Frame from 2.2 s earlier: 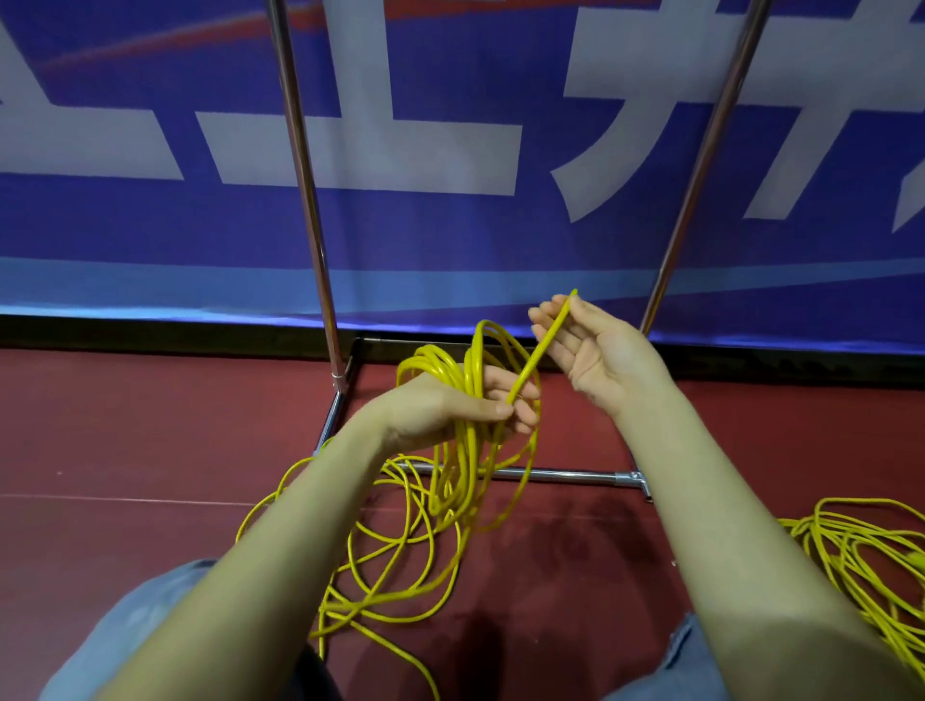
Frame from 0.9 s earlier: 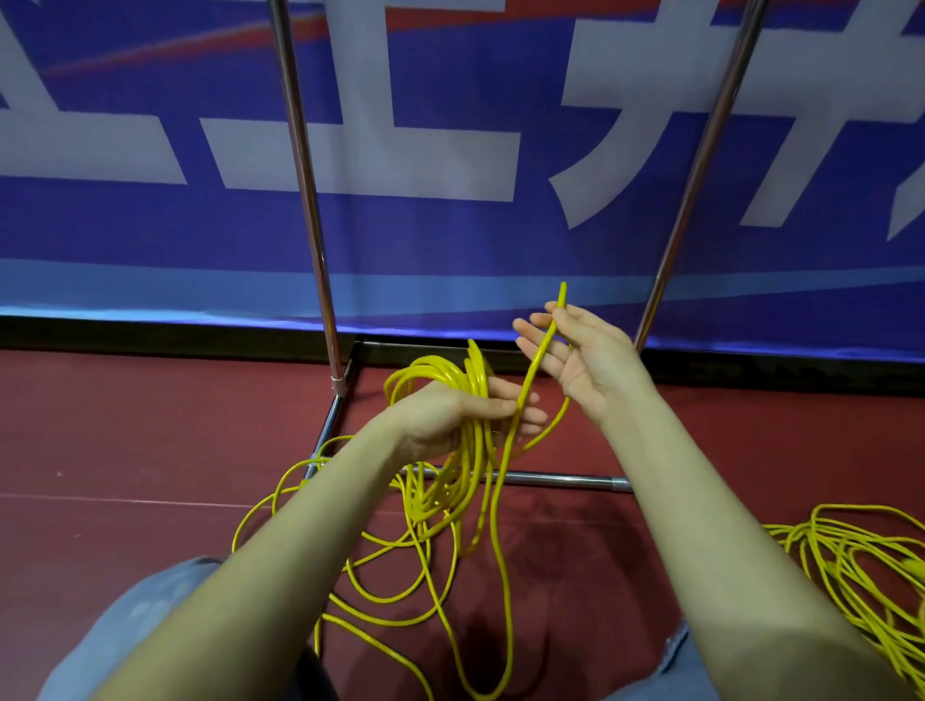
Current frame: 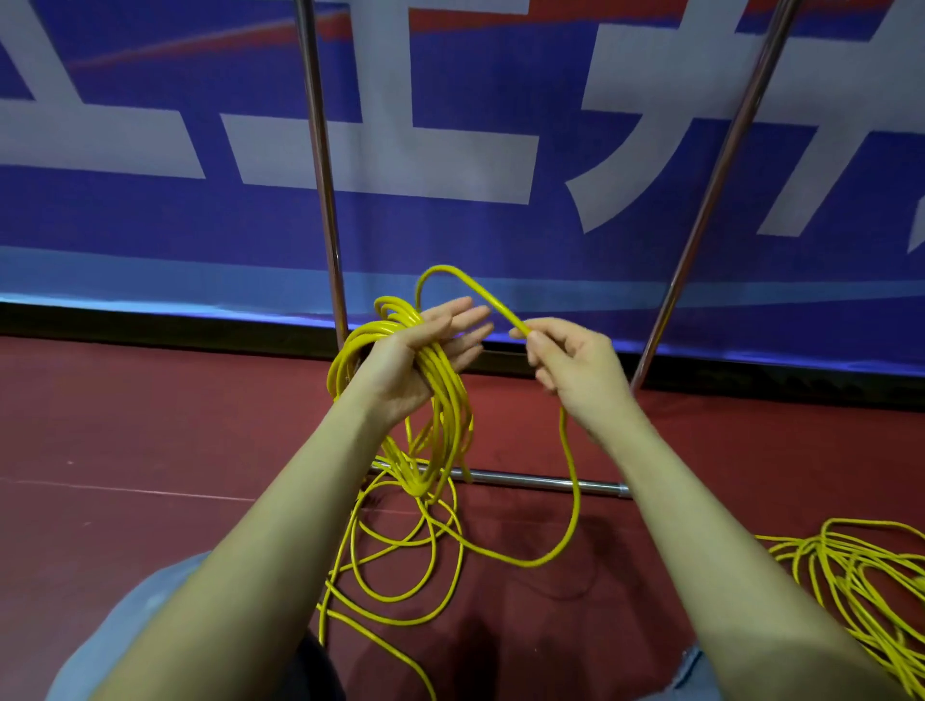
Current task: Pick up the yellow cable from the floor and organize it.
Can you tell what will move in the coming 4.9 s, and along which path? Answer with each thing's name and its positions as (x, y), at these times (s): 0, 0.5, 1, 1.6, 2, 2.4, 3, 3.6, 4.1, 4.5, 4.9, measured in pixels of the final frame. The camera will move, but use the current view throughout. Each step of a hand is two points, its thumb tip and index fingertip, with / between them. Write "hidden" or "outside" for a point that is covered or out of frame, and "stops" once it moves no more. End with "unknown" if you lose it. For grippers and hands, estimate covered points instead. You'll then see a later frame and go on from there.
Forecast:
yellow cable: (441, 397) (463, 409) (460, 400) (443, 399) (443, 388) (415, 401) (470, 422) (461, 413) (478, 425) (483, 412) (457, 401)
left hand: (456, 319)/(476, 302) (466, 316)/(478, 323) (453, 303)/(470, 303) (434, 290)/(452, 272) (435, 280)/(449, 276) (443, 296)/(442, 335) (541, 422)/(554, 433) (473, 324)/(487, 316) (529, 407)/(551, 402) (509, 340)/(519, 329) (450, 308)/(448, 296)
right hand: (531, 333)/(510, 332) (502, 365)/(489, 369) (491, 366)/(492, 367) (500, 390)/(501, 414) (488, 377)/(495, 414) (532, 388)/(537, 385) (576, 309)/(562, 324) (499, 390)/(491, 385) (580, 316)/(575, 312) (558, 348)/(546, 345) (482, 395)/(474, 389)

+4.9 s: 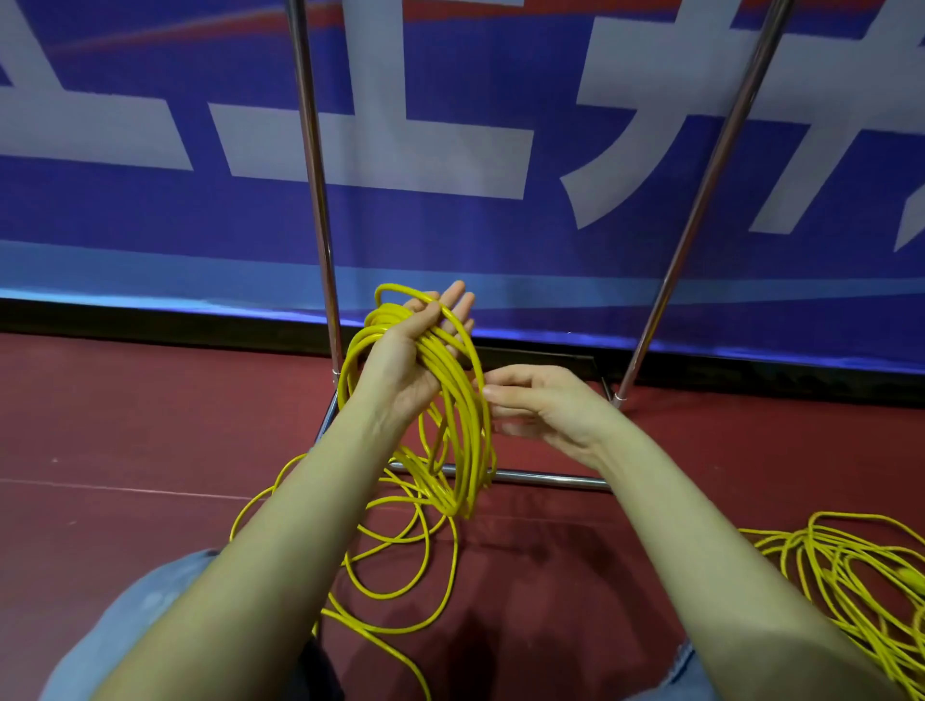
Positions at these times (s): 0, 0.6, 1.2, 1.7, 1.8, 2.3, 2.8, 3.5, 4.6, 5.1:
yellow cable: (452, 397) (453, 417) (485, 420) (453, 402) (444, 398) (448, 398) (442, 391) (434, 396) (483, 421) (454, 404)
left hand: (445, 304)/(443, 291) (503, 380)/(524, 379) (538, 390)/(554, 380) (451, 307)/(461, 290) (441, 300)/(458, 285) (441, 299)/(455, 297) (435, 288)/(435, 270) (416, 281)/(426, 260) (547, 410)/(564, 401) (463, 312)/(464, 306)
right hand: (477, 392)/(469, 385) (565, 305)/(544, 302) (569, 322)/(560, 317) (477, 385)/(479, 382) (499, 350)/(489, 350) (496, 357)/(489, 355) (472, 376)/(464, 395) (471, 404)/(468, 412) (621, 282)/(562, 301) (507, 371)/(495, 386)

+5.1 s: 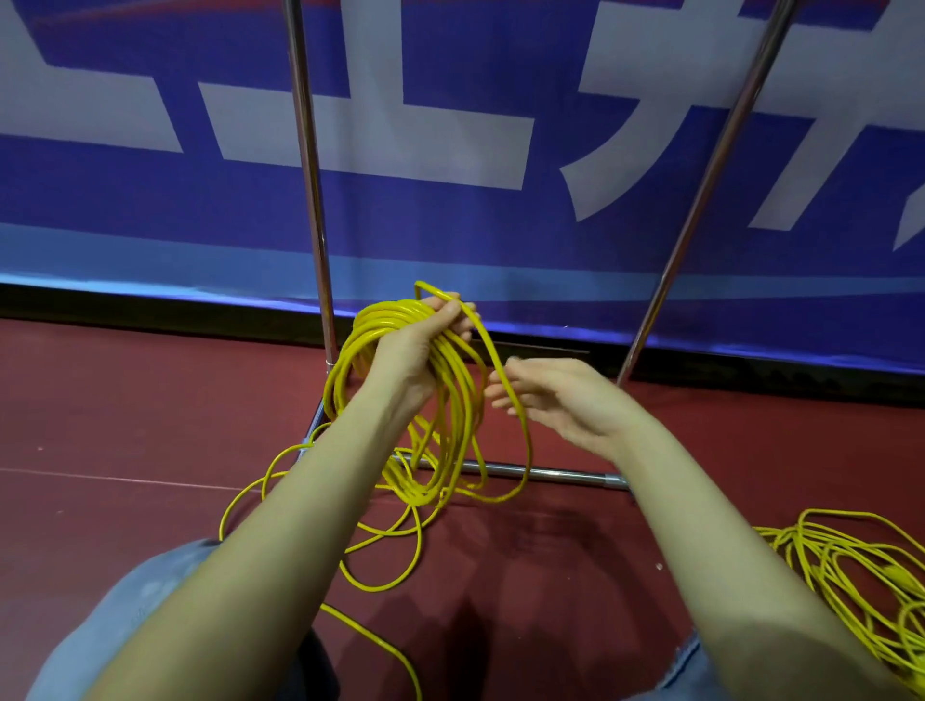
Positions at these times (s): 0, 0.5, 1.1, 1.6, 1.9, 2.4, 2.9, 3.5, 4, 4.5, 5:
yellow cable: (448, 397) (453, 402) (470, 402) (439, 397) (439, 410) (463, 407) (440, 395) (442, 401) (437, 383) (439, 384) (431, 386)
left hand: (459, 304)/(460, 298) (508, 380)/(529, 378) (501, 334)/(509, 320) (443, 303)/(453, 284) (488, 364)/(509, 362) (507, 357)/(521, 349) (444, 301)/(461, 289) (442, 315)/(472, 297) (445, 287)/(454, 268) (445, 276)/(437, 236) (449, 278)/(466, 248)
right hand: (503, 365)/(490, 380) (570, 301)/(559, 295) (547, 329)/(536, 329) (492, 361)/(489, 361) (551, 297)/(543, 292) (535, 317)/(526, 326) (473, 364)/(481, 357) (489, 343)/(478, 360) (472, 355)/(466, 373) (457, 359)/(460, 390) (452, 369)/(460, 400)

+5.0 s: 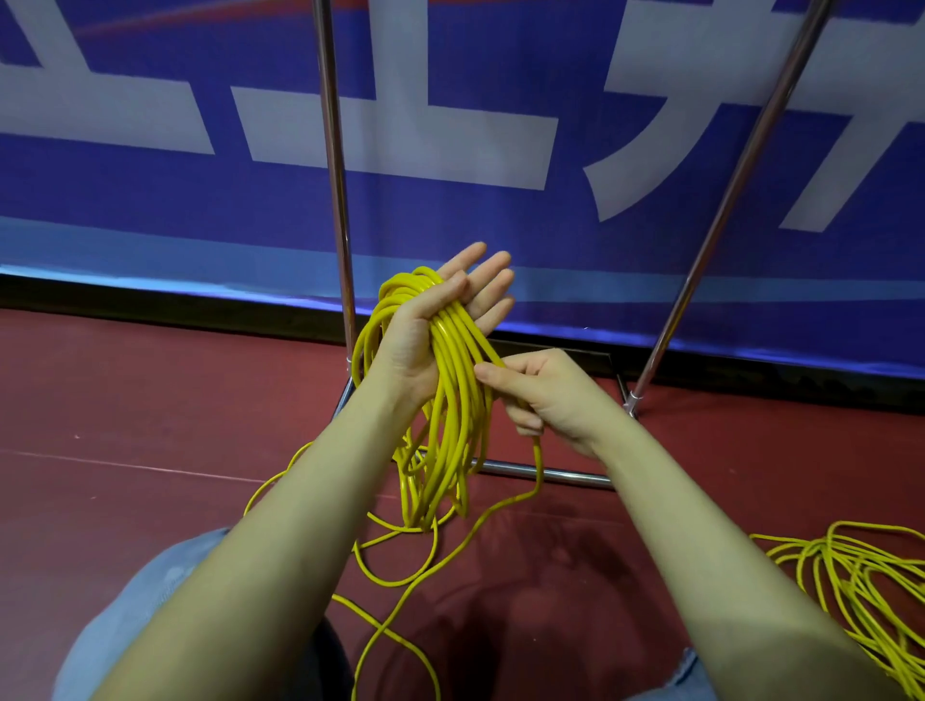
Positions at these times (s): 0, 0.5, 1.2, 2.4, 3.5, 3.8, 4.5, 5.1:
yellow cable: (452, 383) (428, 381) (435, 385) (478, 408) (465, 407) (496, 417) (465, 393) (475, 409)
left hand: (473, 277)/(490, 247) (424, 257)/(437, 241) (437, 258)/(447, 256) (559, 397)/(554, 410) (519, 367)/(539, 370) (560, 403)/(581, 387) (468, 294)/(463, 283) (530, 390)/(554, 387)
right hand: (474, 367)/(481, 397) (499, 388)/(487, 383) (490, 362)/(486, 375) (609, 293)/(553, 310) (582, 303)/(582, 300) (607, 291)/(614, 293) (492, 383)/(491, 371) (595, 291)/(600, 288)

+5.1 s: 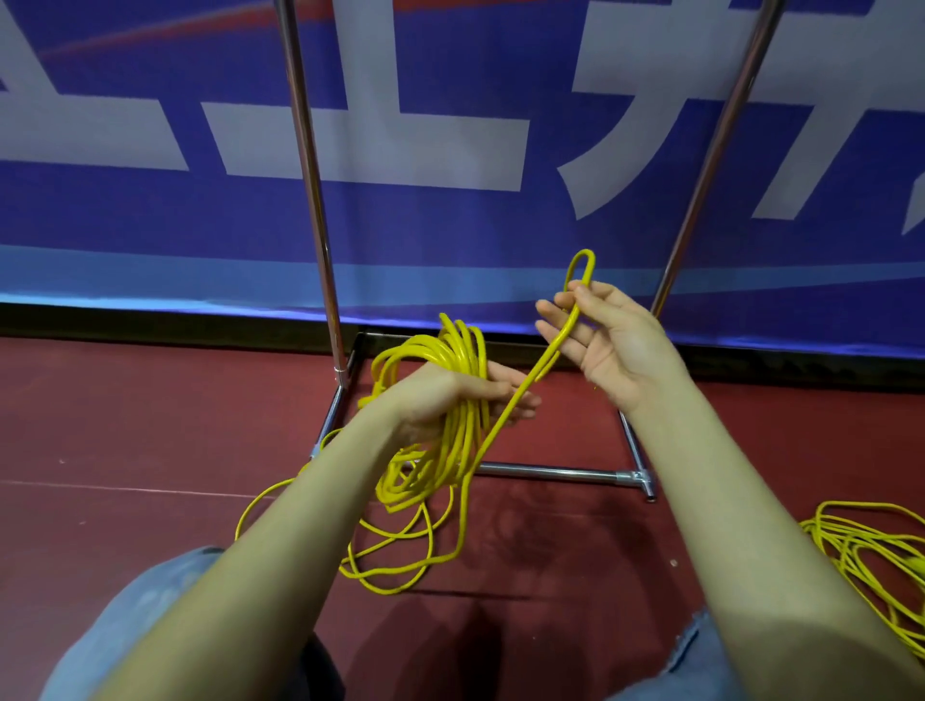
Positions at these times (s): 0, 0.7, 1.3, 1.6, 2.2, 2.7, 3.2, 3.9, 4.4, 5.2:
yellow cable: (457, 412) (458, 404) (430, 407) (439, 408) (437, 402) (440, 401) (435, 400) (423, 387) (411, 366) (448, 397)
left hand: (510, 390)/(534, 385) (469, 314)/(465, 300) (455, 317)/(488, 332) (453, 312)/(473, 330) (453, 307)/(488, 302) (452, 308)/(481, 298) (434, 298)/(451, 299) (400, 275)/(404, 272) (496, 330)/(480, 361) (465, 300)/(464, 300)
right hand: (568, 289)/(572, 286) (493, 361)/(492, 377) (524, 321)/(511, 339) (486, 362)/(485, 373) (460, 399)/(470, 393) (474, 379)/(484, 380) (480, 373)/(488, 387) (484, 391)/(498, 427) (554, 303)/(559, 319) (506, 360)/(491, 387)

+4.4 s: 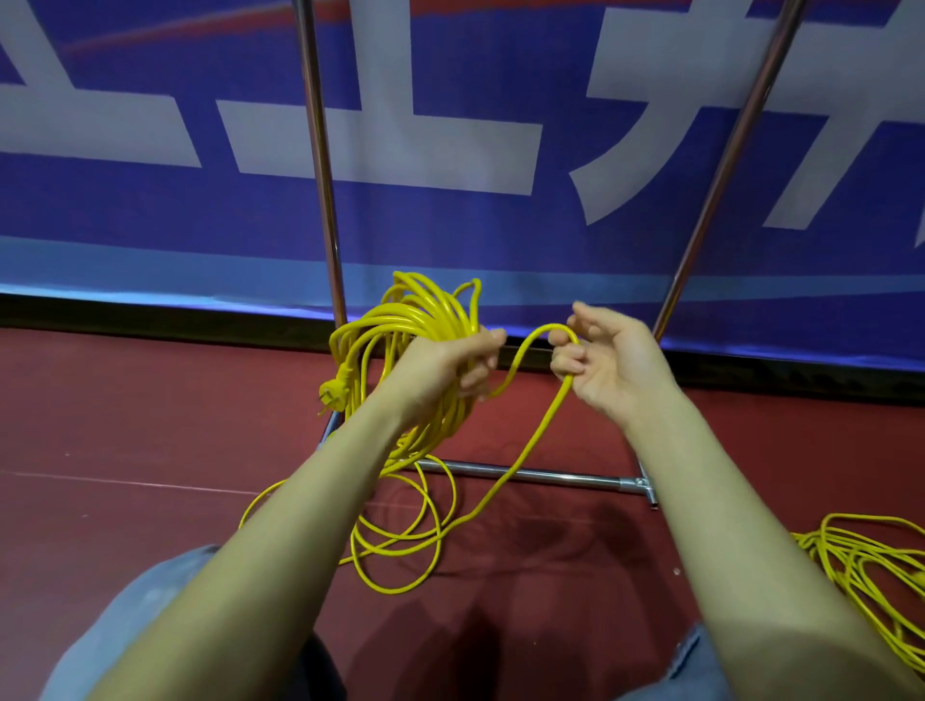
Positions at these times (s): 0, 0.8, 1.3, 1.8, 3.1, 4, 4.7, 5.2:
yellow cable: (422, 369) (459, 400) (438, 399) (486, 410) (483, 409) (456, 407) (458, 418) (450, 399)
left hand: (508, 335)/(492, 365) (478, 303)/(477, 303) (502, 370)/(514, 377) (541, 381)/(550, 379) (539, 390)/(552, 378) (476, 320)/(501, 309) (474, 317)/(503, 310) (433, 291)/(444, 272)
right hand: (567, 309)/(571, 324) (518, 365)/(501, 391) (567, 304)/(555, 306) (598, 298)/(577, 302) (603, 296)/(575, 307) (518, 344)/(507, 367) (531, 328)/(522, 339) (516, 372)/(522, 369)

